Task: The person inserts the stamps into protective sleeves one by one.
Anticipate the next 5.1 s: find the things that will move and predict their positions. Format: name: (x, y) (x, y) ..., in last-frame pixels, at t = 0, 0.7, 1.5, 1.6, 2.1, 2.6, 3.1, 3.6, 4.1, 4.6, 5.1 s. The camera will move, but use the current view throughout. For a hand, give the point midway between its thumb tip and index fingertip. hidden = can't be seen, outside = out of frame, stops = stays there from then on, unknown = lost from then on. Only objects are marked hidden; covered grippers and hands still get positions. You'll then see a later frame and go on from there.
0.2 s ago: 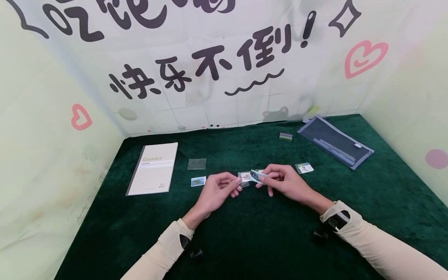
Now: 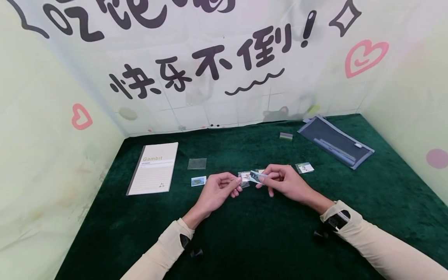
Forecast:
dark blue stamp: (258, 177) (258, 178) (257, 180) (257, 179) (257, 181) (255, 182) (254, 183) (253, 184) (254, 183) (253, 188) (253, 189)
right hand: (262, 179) (263, 180) (263, 182) (263, 181) (262, 182) (261, 183) (260, 184) (259, 185) (259, 185) (257, 189) (256, 191)

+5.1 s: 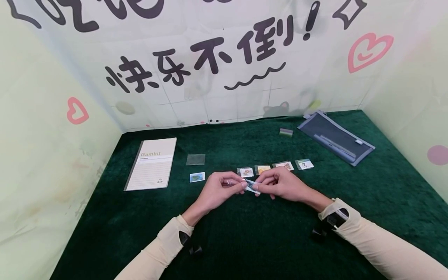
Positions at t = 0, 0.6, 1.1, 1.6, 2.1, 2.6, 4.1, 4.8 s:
dark blue stamp: (252, 186) (252, 188) (251, 184) (249, 181) (250, 182) (249, 181) (249, 185) (242, 185)
right hand: (256, 188) (256, 187) (257, 185) (258, 183) (258, 183) (257, 182) (256, 185) (249, 182)

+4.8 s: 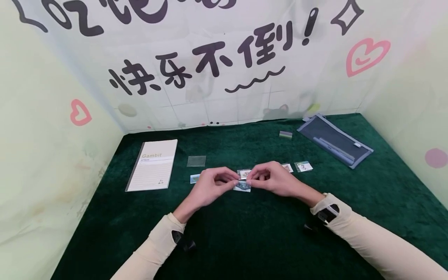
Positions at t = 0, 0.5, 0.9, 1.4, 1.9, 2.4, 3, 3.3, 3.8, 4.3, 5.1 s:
dark blue stamp: (242, 186) (226, 174) stops
clear plastic sleeve: (242, 185) (225, 174) stops
light blue and green stamp: (195, 179) (195, 179) (195, 179) (195, 179) (195, 179) (197, 181) (204, 176) (236, 172) (262, 181) (263, 176) (262, 180)
clear plastic sleeve: (197, 161) (197, 161) (197, 161) (197, 161) (197, 161) (197, 161) (199, 163) (216, 163) (246, 182) stops
left hand: (239, 181) (221, 172) (222, 173) (216, 167) (195, 156) (194, 157) (195, 157) (220, 160) (244, 179) stops
right hand: (249, 183) (229, 171) (229, 172) (224, 170) (201, 177) (198, 180) (208, 176) (239, 173) (265, 180) stops

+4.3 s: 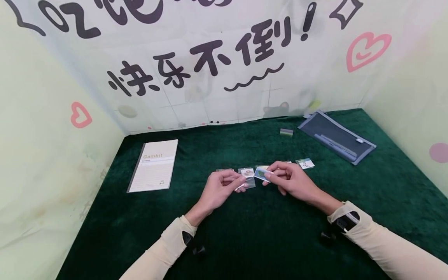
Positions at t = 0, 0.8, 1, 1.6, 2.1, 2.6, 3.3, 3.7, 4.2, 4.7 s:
light blue and green stamp: (263, 174) (263, 179) (263, 179) (263, 179) (262, 179) (260, 180) (260, 180) (259, 183) stops
right hand: (268, 175) (268, 178) (267, 177) (267, 176) (267, 178) (266, 179) (265, 180) (264, 182) (264, 184) (262, 187)

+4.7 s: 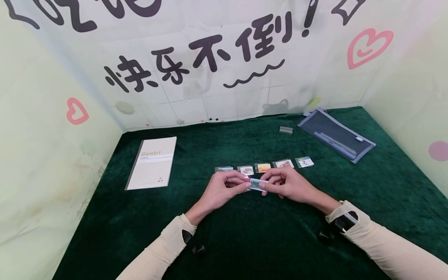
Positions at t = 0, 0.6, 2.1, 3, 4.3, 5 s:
light blue and green stamp: (258, 184) (258, 187) (256, 182) (255, 181) (253, 184) (244, 178)
left hand: (250, 184) (252, 187) (249, 181) (249, 181) (251, 182) (238, 173)
right hand: (262, 185) (261, 186) (263, 182) (263, 180) (263, 183) (252, 176)

